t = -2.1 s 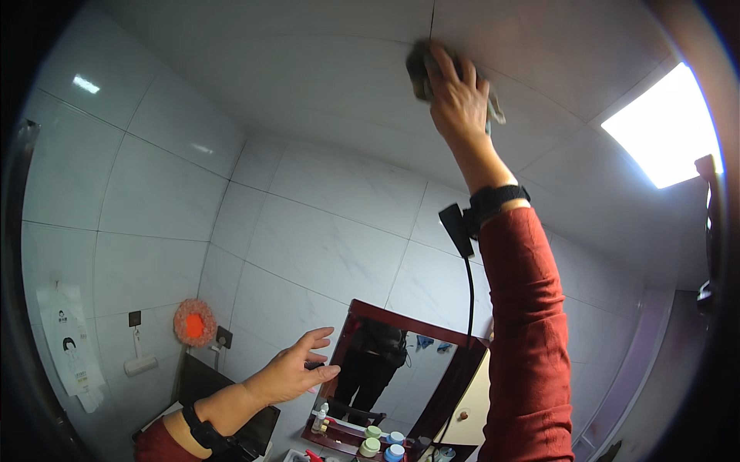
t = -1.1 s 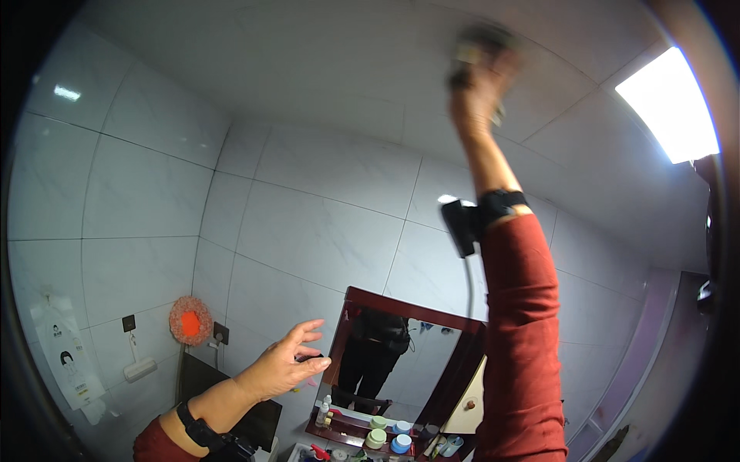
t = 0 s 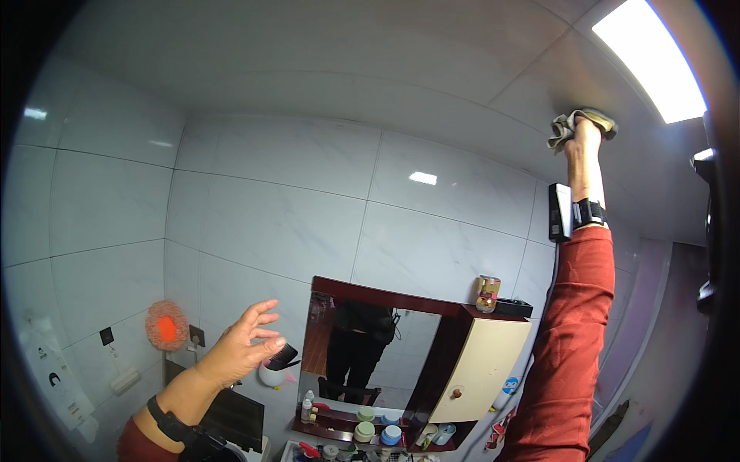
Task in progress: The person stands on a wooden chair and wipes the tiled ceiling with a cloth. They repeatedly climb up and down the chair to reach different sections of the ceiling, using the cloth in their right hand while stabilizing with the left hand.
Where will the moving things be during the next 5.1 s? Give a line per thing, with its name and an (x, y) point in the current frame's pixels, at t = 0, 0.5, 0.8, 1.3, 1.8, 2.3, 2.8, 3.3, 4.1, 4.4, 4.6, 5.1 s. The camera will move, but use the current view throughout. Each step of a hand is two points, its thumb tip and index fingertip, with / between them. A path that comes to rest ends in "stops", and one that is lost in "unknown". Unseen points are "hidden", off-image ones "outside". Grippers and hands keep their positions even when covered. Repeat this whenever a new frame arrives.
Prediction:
green and yellow cloth: (580, 125) (593, 112) (620, 133) (500, 141) (523, 94) (389, 78) (367, 76) (325, 52) (242, 296) (216, 433) outside outside
left hand: (284, 342)/(275, 303) (342, 343)/(333, 305) (338, 335)/(327, 300) (305, 344)/(291, 305) (269, 341)/(255, 298) (196, 337)/(181, 296) (195, 341)/(182, 302) (167, 340)/(157, 298) (201, 392)/(179, 365) (215, 429)/(221, 425) outside outside
right hand: (578, 102)/(578, 100) (575, 119)/(600, 98) (607, 122)/(613, 112) (491, 132)/(490, 118) (508, 79)/(523, 73) (388, 98)/(378, 66) (377, 93)/(363, 64) (328, 65)/(310, 42) (251, 296)/(232, 277) (241, 461)/(215, 424) outside/(295, 460) outside

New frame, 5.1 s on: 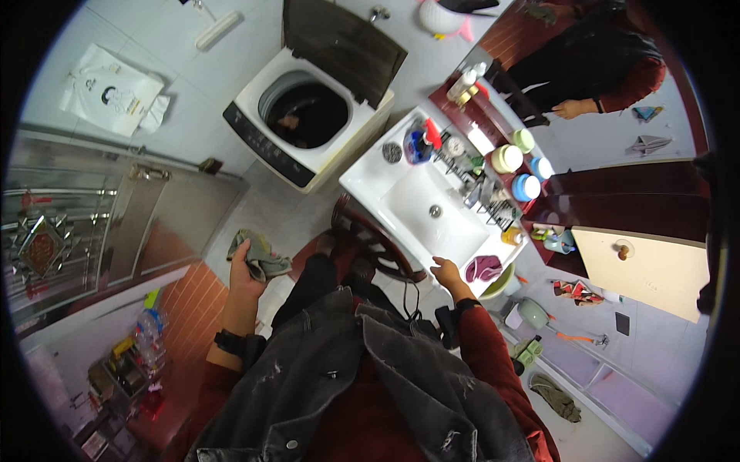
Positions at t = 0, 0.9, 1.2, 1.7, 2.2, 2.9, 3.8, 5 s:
green and yellow cloth: (259, 256) (252, 289) (249, 288) (254, 289) (262, 288) (256, 351) (251, 332) (267, 343)
left hand: (244, 240)/(256, 237) (245, 276)/(254, 276) (245, 274)/(252, 275) (251, 276)/(258, 277) (259, 276)/(266, 277) (235, 352)/(247, 338) (242, 328)/(250, 324) (255, 344)/(259, 336)
right hand: (430, 268)/(433, 257) (409, 282)/(420, 269) (411, 280)/(420, 267) (413, 278)/(421, 268) (415, 275)/(422, 266) (391, 279)/(408, 268) (391, 365)/(393, 364) (399, 231)/(416, 226)

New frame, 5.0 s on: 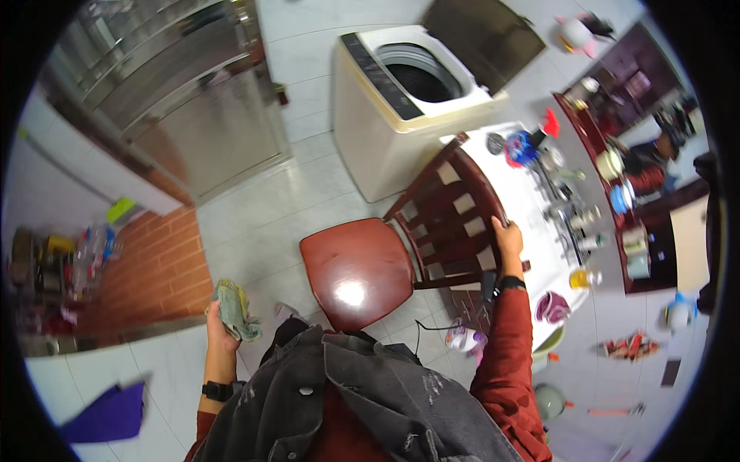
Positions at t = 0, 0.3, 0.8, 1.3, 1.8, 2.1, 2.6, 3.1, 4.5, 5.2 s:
green and yellow cloth: (235, 310) (236, 312) hidden hidden hidden hidden hidden hidden hidden (179, 308)
red-brown wooden chair: (399, 254) (390, 250) (334, 203) (337, 143) (345, 92) (340, 89) (319, 90) (278, 152) stops
left hand: (216, 300)/(229, 293) (217, 301)/(229, 293) (184, 232)/(195, 229) (172, 212)/(172, 224) (191, 171)/(193, 184) (191, 172)/(193, 184) (170, 185)/(168, 191) (188, 165)/(182, 174) (187, 223)/(200, 220) (164, 299)/(173, 291)
right hand: (493, 219)/(506, 225) (479, 220)/(494, 223) (397, 171)/(417, 174) (373, 135)/(391, 139) (367, 121)/(381, 122) (369, 122)/(383, 119) (383, 140)/(401, 125) (390, 210)/(414, 199) (384, 265)/(389, 261) (345, 260)/(348, 249)

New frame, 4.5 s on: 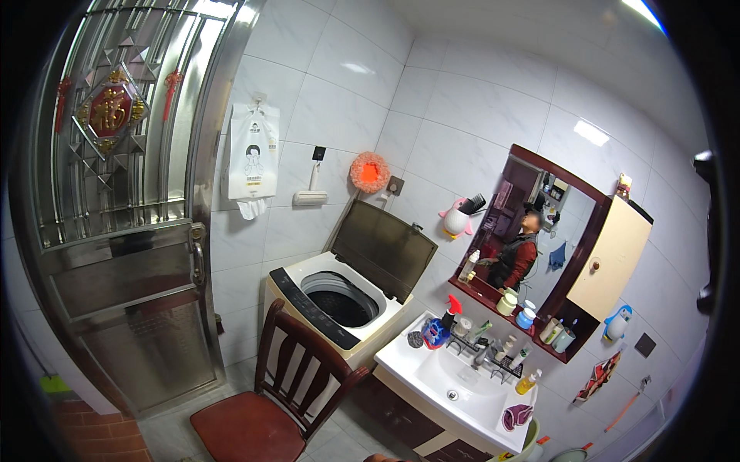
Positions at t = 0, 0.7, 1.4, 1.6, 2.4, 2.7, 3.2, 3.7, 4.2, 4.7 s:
left hand: (175, 450)/(186, 449) outside unknown
right hand: (360, 461)/(361, 457) outside/(322, 458) (194, 430)/(193, 425) (124, 396)/(119, 390) unknown

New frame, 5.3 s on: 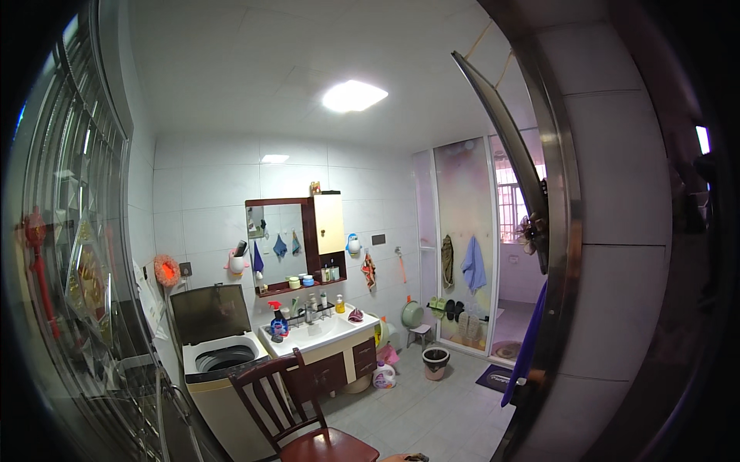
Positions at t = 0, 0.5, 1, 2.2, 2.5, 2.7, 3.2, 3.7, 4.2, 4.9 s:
green and yellow cloth: hidden hidden outside (355, 430) (352, 421) (344, 422) (354, 421) (323, 433) (328, 416) (342, 395)
right hand: outside outside outside (358, 437)/(364, 446) (348, 428)/(349, 426) (355, 420)/(347, 426) (368, 410)/(347, 421) (331, 438)/(324, 437) (335, 407)/(322, 411) (342, 384)/(331, 387)

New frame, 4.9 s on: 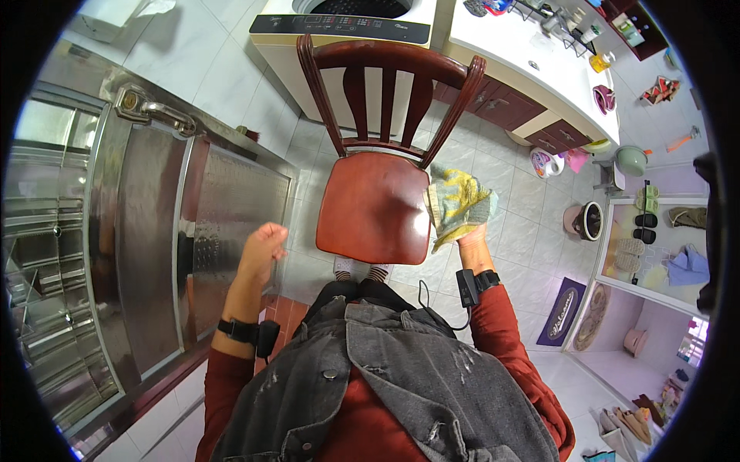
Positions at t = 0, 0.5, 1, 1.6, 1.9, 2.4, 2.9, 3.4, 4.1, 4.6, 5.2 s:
green and yellow cloth: (460, 204) (487, 157) (503, 63) (489, 71) (489, 87) (474, 95) outside hidden hidden hidden hidden
left hand: (283, 230)/(281, 236) (181, 199)/(186, 225) (214, 157)/(227, 150) (343, 211)/(342, 185) (343, 200)/(346, 184) (362, 194)/(360, 188) (229, 28)/(236, 29) unknown
right hand: (482, 188)/(463, 176) (507, 137)/(481, 131) (519, 43)/(499, 38) (484, 66)/(488, 74) (487, 88)/(491, 96) (476, 97)/(484, 107) unknown

